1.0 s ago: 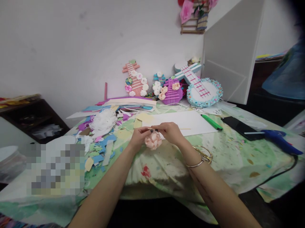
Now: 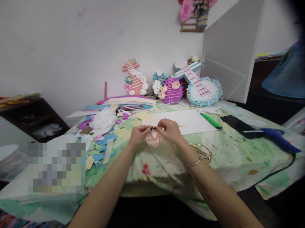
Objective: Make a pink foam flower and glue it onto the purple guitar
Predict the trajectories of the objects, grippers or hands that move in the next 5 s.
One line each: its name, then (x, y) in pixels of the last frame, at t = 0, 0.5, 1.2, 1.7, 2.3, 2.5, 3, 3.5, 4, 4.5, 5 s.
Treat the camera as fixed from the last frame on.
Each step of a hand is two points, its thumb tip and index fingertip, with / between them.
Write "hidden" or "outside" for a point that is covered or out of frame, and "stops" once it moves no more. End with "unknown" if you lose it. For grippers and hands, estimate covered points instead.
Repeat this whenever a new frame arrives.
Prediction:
right hand: (157, 128)/(159, 129) (157, 128)/(160, 129) (158, 129)/(160, 128) (159, 127)/(162, 128) (157, 127)/(161, 128) (157, 128)/(161, 128) (157, 130)/(161, 129) (157, 130)/(161, 129) (157, 129)/(160, 129) (160, 127)/(159, 126) (157, 132)/(153, 127)

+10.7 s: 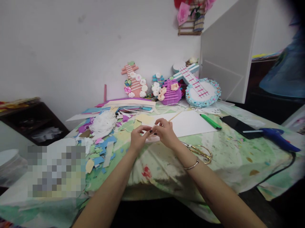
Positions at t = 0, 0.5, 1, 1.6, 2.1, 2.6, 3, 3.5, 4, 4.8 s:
left hand: (151, 131)/(151, 129) (151, 131)/(151, 128) (152, 131)/(151, 130) (150, 129)/(149, 129) (152, 132)/(151, 130) (152, 132)/(150, 131) (151, 134)/(150, 133) (151, 134)/(149, 133) (152, 134)/(150, 131) (152, 137)/(150, 132)

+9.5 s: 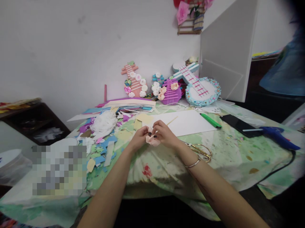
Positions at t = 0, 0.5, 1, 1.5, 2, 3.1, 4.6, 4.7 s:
thin wooden skewer: (164, 127) (164, 127) (166, 125) (168, 126) (170, 126) (169, 126) (162, 140) (162, 140)
left hand: (154, 137)/(152, 134) (154, 135)/(151, 133) (154, 133)/(147, 128) (153, 132)/(152, 132) (152, 132)/(152, 133) (152, 132)/(152, 132) (151, 129)/(149, 130) (151, 129)/(150, 130)
right hand: (152, 138)/(153, 135) (151, 138)/(153, 135) (155, 133)/(154, 132) (157, 130)/(155, 130) (160, 127)/(158, 130) (161, 128)/(159, 129) (155, 132)/(153, 131) (154, 132)/(153, 131)

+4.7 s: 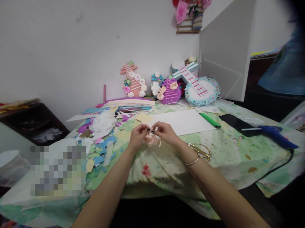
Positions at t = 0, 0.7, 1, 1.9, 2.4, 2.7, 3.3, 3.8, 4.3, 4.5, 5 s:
thin wooden skewer: (161, 139) (166, 138) (166, 138) (164, 141) (165, 139) (165, 140) (167, 139) (167, 136) (166, 131) (165, 130) (165, 128)
left hand: (150, 128)/(149, 130) (155, 138)/(152, 132) (156, 137)/(152, 134) (152, 131)/(150, 132) (153, 133)/(150, 129) (152, 133)/(149, 129) (152, 130)/(151, 132) (152, 130)/(150, 131) (155, 133)/(153, 131) stops
right hand: (153, 132)/(152, 131) (155, 128)/(156, 129) (155, 128)/(157, 129) (153, 130)/(155, 131) (153, 131)/(154, 129) (155, 136)/(153, 129) (157, 137)/(153, 130) (157, 125)/(157, 127) (156, 130)/(155, 129) (154, 131)/(154, 130) (155, 130)/(153, 131)

